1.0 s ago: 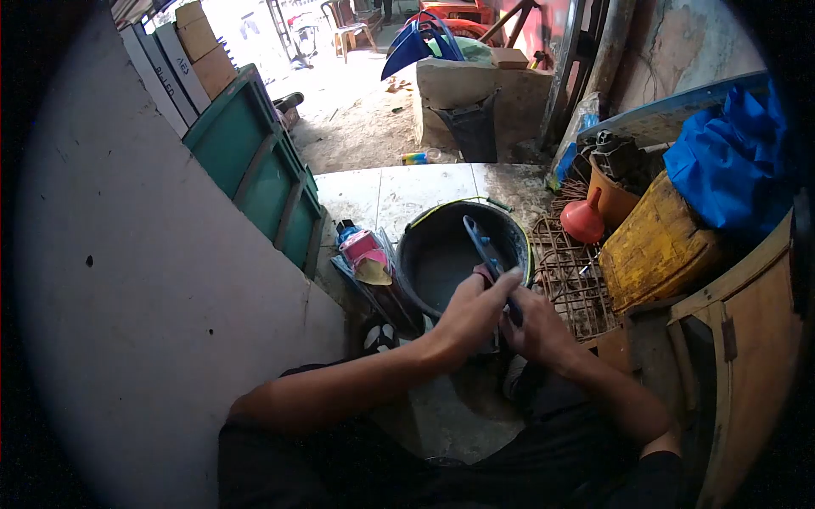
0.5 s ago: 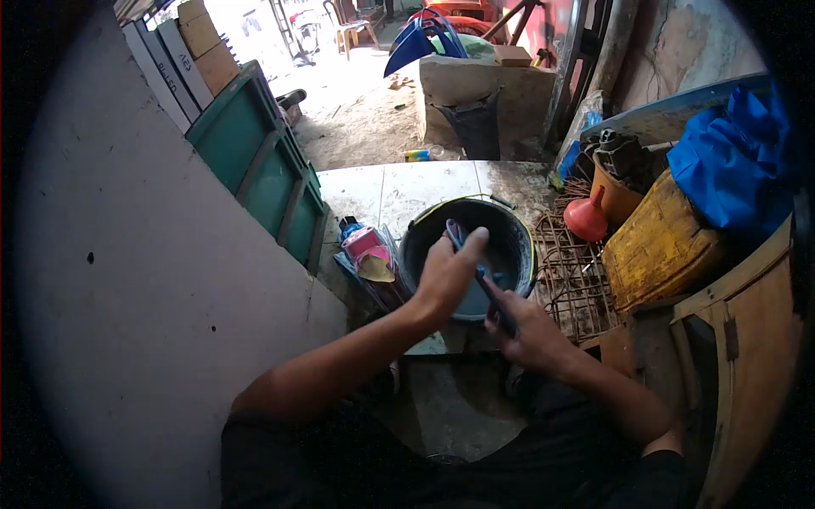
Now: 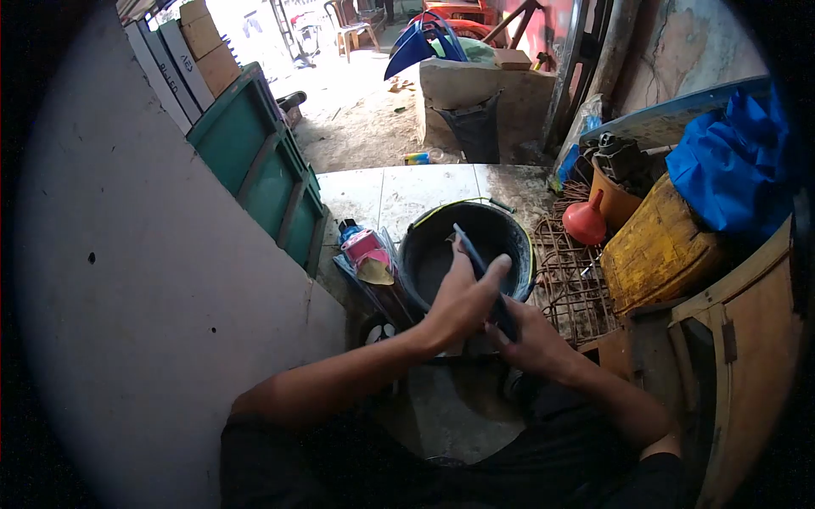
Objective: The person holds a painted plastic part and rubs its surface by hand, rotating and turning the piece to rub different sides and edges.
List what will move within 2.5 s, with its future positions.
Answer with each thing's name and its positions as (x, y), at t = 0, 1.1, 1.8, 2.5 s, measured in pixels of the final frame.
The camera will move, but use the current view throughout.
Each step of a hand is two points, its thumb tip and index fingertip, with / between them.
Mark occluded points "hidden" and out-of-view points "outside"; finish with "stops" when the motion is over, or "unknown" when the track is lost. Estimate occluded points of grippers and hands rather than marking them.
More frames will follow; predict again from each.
left hand: (505, 257)/(486, 242) (506, 247)/(481, 253) (486, 224)/(450, 240) (491, 224)/(468, 238)
right hand: (493, 329)/(485, 287) (487, 331)/(486, 304) (484, 332)/(481, 314) (490, 323)/(485, 309)

